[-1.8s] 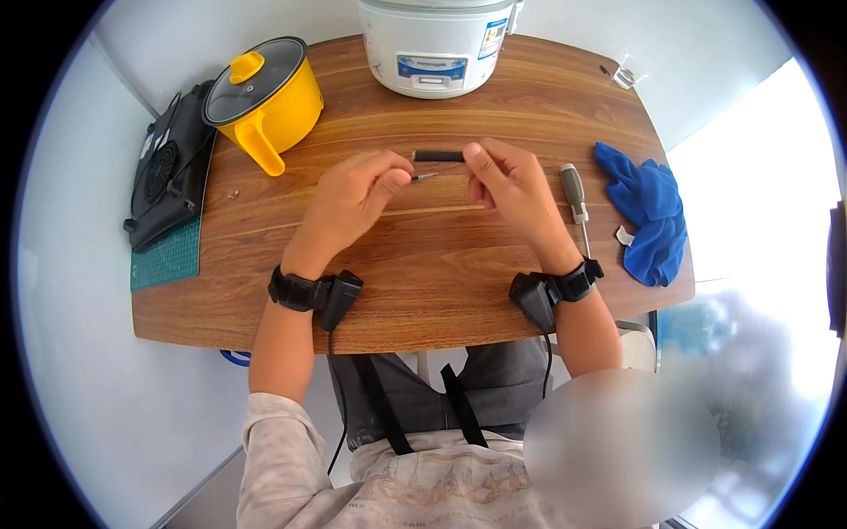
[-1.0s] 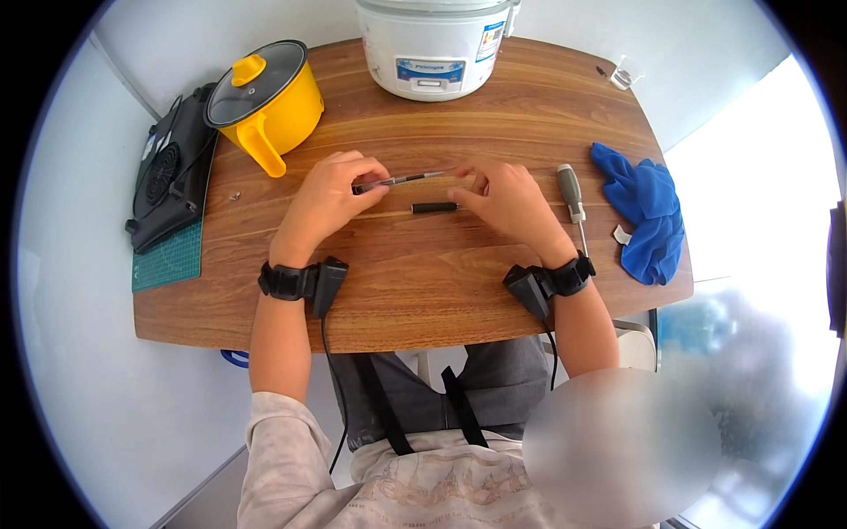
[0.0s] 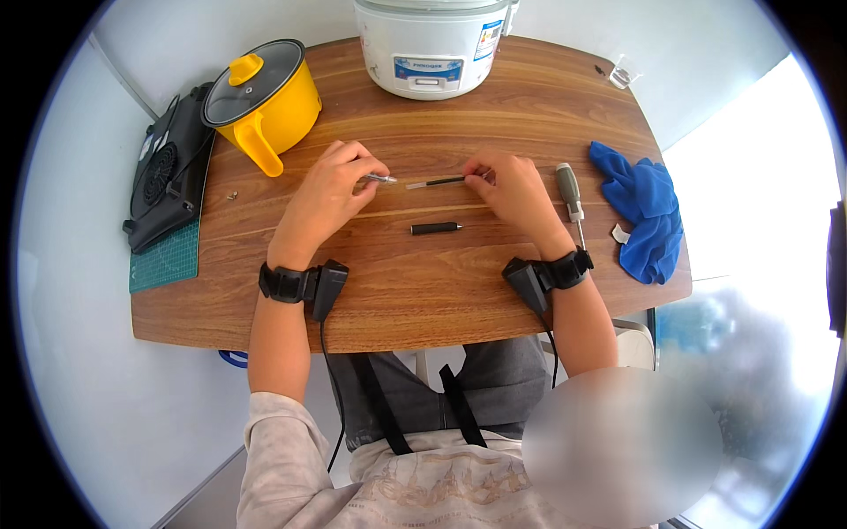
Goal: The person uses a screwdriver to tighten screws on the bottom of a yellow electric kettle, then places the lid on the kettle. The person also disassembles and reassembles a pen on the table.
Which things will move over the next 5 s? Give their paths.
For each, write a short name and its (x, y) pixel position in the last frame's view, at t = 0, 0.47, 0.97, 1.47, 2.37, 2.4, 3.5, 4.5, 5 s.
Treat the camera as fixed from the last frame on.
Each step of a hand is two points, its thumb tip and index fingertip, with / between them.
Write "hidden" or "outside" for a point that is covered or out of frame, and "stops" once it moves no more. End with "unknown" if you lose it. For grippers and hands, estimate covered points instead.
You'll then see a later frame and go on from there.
clear pen barrel with black clip: (376, 179) (378, 177) (408, 189) (430, 165) (429, 174) (427, 176) (423, 175) (441, 169) (437, 174)
left hand: (374, 186)/(380, 174) (381, 186)/(385, 170) (419, 201)/(423, 163) (403, 182)/(414, 162) (406, 177)/(412, 175) (406, 177)/(412, 177) (406, 163)/(398, 184) (414, 185)/(415, 185) (418, 196)/(421, 179)
right hand: (472, 177)/(472, 172) (472, 179)/(472, 176) (441, 179)/(443, 171) (467, 151)/(467, 155) (453, 155)/(458, 182) (448, 158)/(456, 186) (441, 177)/(452, 185) (447, 178)/(446, 159) (450, 183)/(434, 155)

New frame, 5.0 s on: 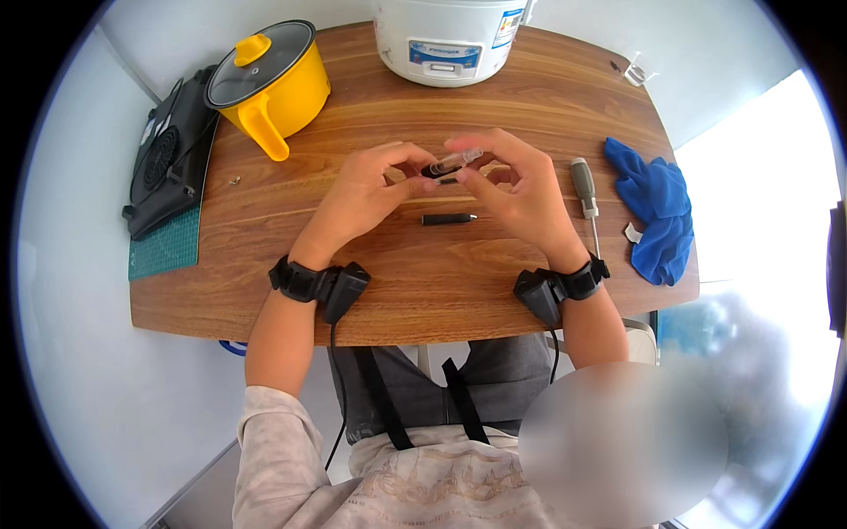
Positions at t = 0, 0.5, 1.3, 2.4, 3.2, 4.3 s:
clear pen barrel with black clip: (451, 163) (456, 159) (467, 149) (398, 153) (388, 147) (398, 165)
thin pen ink refill: (449, 181) (449, 181) (449, 181) (449, 181) (459, 143) (436, 163)
left hand: (430, 185)/(433, 167) (434, 183)/(436, 160) (425, 176)/(437, 157) (400, 160)/(395, 151) (407, 152)/(400, 139) (414, 177)/(415, 158)
right hand: (465, 173)/(450, 143) (469, 165)/(461, 140) (487, 146)/(482, 132) (492, 172)/(487, 159) (510, 144)/(506, 141) (467, 163)/(467, 160)

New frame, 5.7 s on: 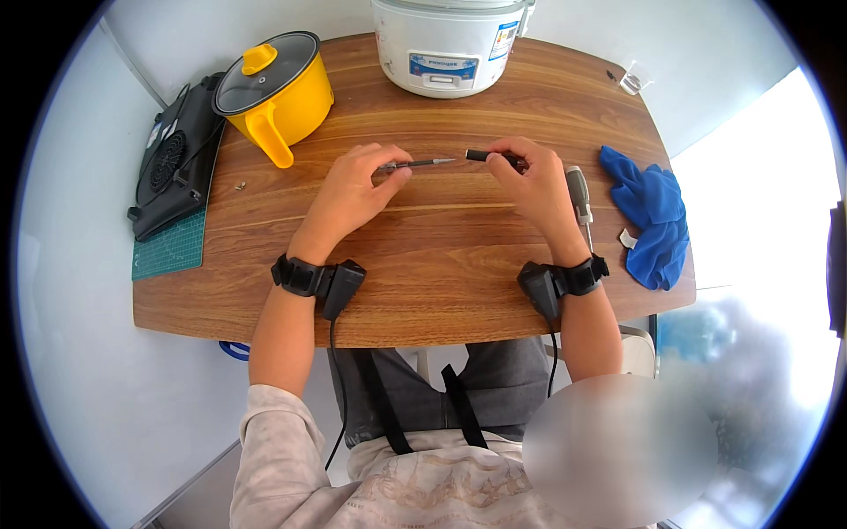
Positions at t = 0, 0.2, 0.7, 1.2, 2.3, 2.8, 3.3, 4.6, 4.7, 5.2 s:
clear pen barrel with black clip: (392, 167) (394, 166) (393, 173) (395, 168) (401, 176) (400, 175) (401, 180) stops
black pen grip section: (490, 157) (483, 162) (462, 172) (474, 159) (444, 172) (443, 172) (440, 177) stops
left hand: (406, 173)/(404, 164) (407, 173)/(405, 165) (413, 181)/(417, 164) (411, 176)/(411, 159) (420, 187)/(415, 169) stops
right hand: (493, 158)/(490, 153) (486, 163)/(482, 156) (466, 175)/(467, 165) (479, 160)/(478, 155) (467, 156)/(464, 165) (459, 170)/(464, 172) (457, 178)/(466, 180) (457, 179)/(472, 194) (458, 177)/(469, 188) (458, 171)/(470, 191)

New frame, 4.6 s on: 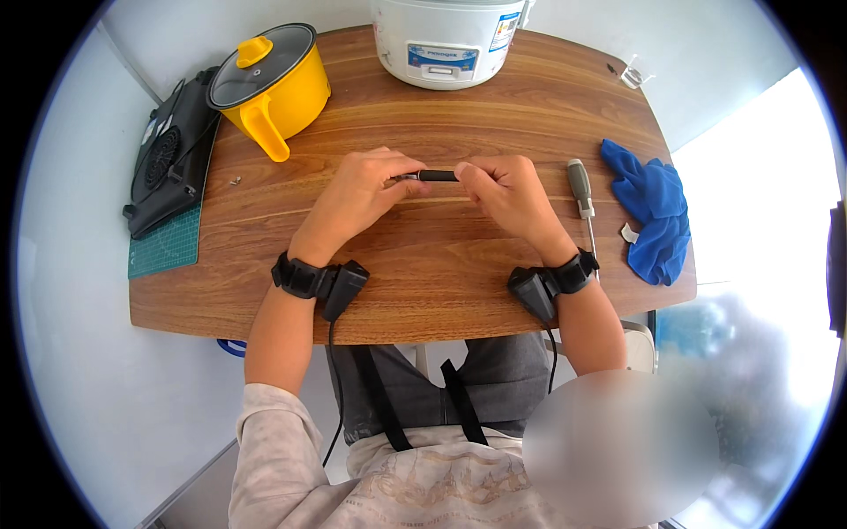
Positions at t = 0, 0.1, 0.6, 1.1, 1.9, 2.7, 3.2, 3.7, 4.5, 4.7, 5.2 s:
clear pen barrel with black clip: (406, 176) (404, 175) (401, 172) (435, 144) (462, 149) (454, 143) (451, 151) (451, 156) (433, 163) (351, 204) (159, 292)
black pen grip section: (441, 176) (437, 173) (438, 172) (495, 136) (517, 132) (512, 131) (507, 135) (504, 136) (493, 138) (410, 160) (174, 260)
left hand: (417, 186)/(419, 168) (416, 184)/(418, 167) (417, 184)/(417, 165) (405, 157)/(426, 134) (415, 172)/(439, 146) (413, 158)/(428, 137) (404, 166)/(426, 151) (402, 168)/(421, 154) (420, 175)/(416, 163) (354, 204)/(350, 194) (166, 296)/(162, 288)
right hand: (456, 172)/(471, 187) (457, 169)/(468, 181) (457, 163)/(469, 184) (523, 117)/(521, 157) (535, 113)/(531, 153) (540, 113)/(530, 150) (535, 112)/(521, 155) (531, 112)/(518, 154) (529, 113)/(504, 156) (517, 119)/(496, 159) (498, 125)/(488, 165)

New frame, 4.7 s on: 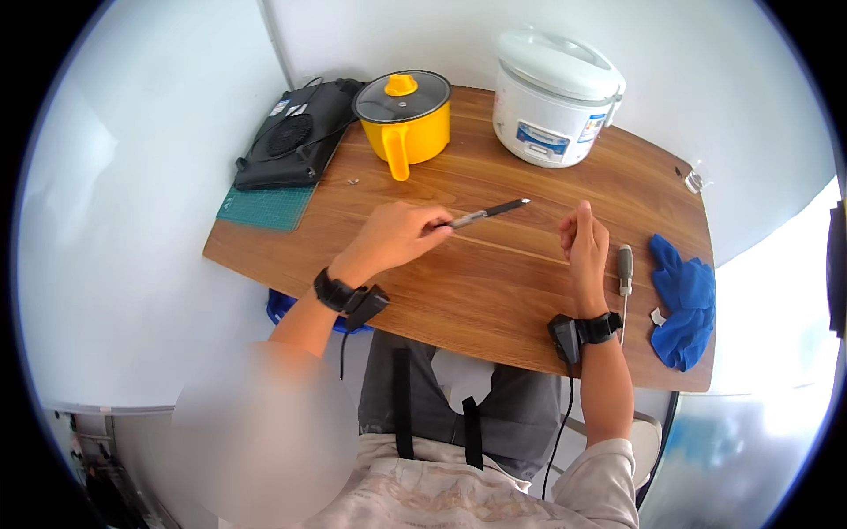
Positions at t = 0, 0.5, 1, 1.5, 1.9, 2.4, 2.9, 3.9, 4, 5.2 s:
clear pen barrel with black clip: (463, 221) (260, 233) (271, 214) stops
black pen grip section: (506, 206) (284, 216) (296, 210) stops
yellow electric kettle: (406, 126) (406, 126) (406, 126) (406, 126) (406, 126) (409, 131) (456, 226) (479, 268) (478, 267) (493, 268)
glass lid with yellow knob: (402, 94) (402, 94) (402, 94) (402, 94) (402, 94) (405, 97) (456, 195) (485, 258) (484, 257) (501, 259)
left hand: (448, 232)/(446, 224) (251, 245)/(250, 237) (265, 218)/(263, 209) (311, 178)/(313, 170) (375, 118)/(396, 138) (370, 126)/(385, 129) (361, 205)/(380, 211) (396, 251)/(414, 267) (394, 251)/(413, 268) (498, 267)/(509, 229)
right hand: (586, 201)/(563, 230) (571, 203)/(556, 234) (568, 206)/(555, 237) (562, 206)/(553, 236) (558, 205)/(550, 236) (555, 207)/(547, 235) (570, 201)/(555, 231) (563, 202)/(548, 229) (563, 202)/(549, 228) (607, 316)/(622, 318)

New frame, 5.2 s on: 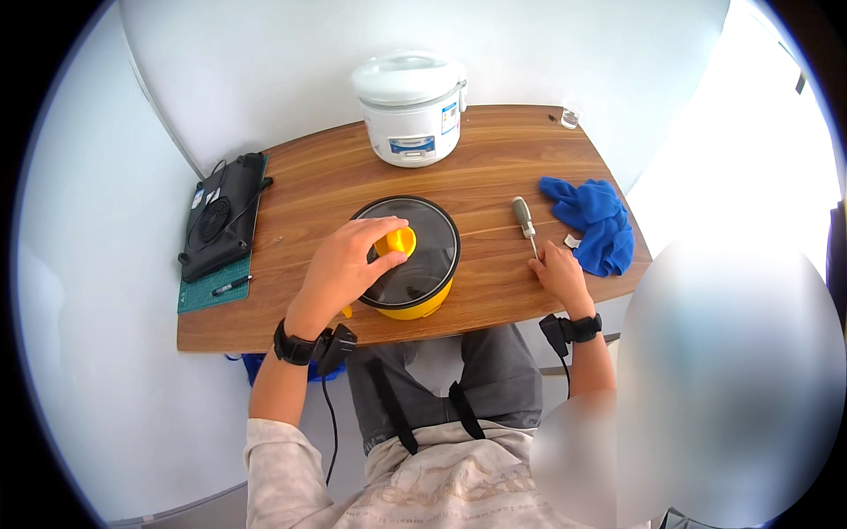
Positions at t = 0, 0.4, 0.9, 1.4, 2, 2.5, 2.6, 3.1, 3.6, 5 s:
glass lid with yellow knob: (402, 247) (402, 241) (315, 262) (338, 300) (299, 313) (265, 280) (274, 283) (284, 290) (287, 291) (293, 294)
gray-handled screwdriver: (527, 226) (526, 230) (543, 217) (517, 247) (508, 250) (502, 262) (492, 273) (498, 287) (507, 290) (536, 283)
left hand: (403, 254)/(401, 224) (398, 250)/(397, 223) (293, 272)/(313, 244) (306, 295)/(344, 275) (215, 321)/(292, 285) (284, 302)/(252, 277) (300, 302)/(265, 279) (315, 307)/(283, 284) (319, 310)/(287, 284) (386, 303)/(376, 286)
right hand: (531, 262)/(545, 258) (536, 261)/(544, 262) (508, 273)/(511, 273) (465, 289)/(451, 280) (487, 292)/(466, 290) (513, 294)/(494, 274) (511, 298)/(496, 271) (519, 316)/(507, 276) (527, 307)/(516, 289) (523, 293)/(524, 287)

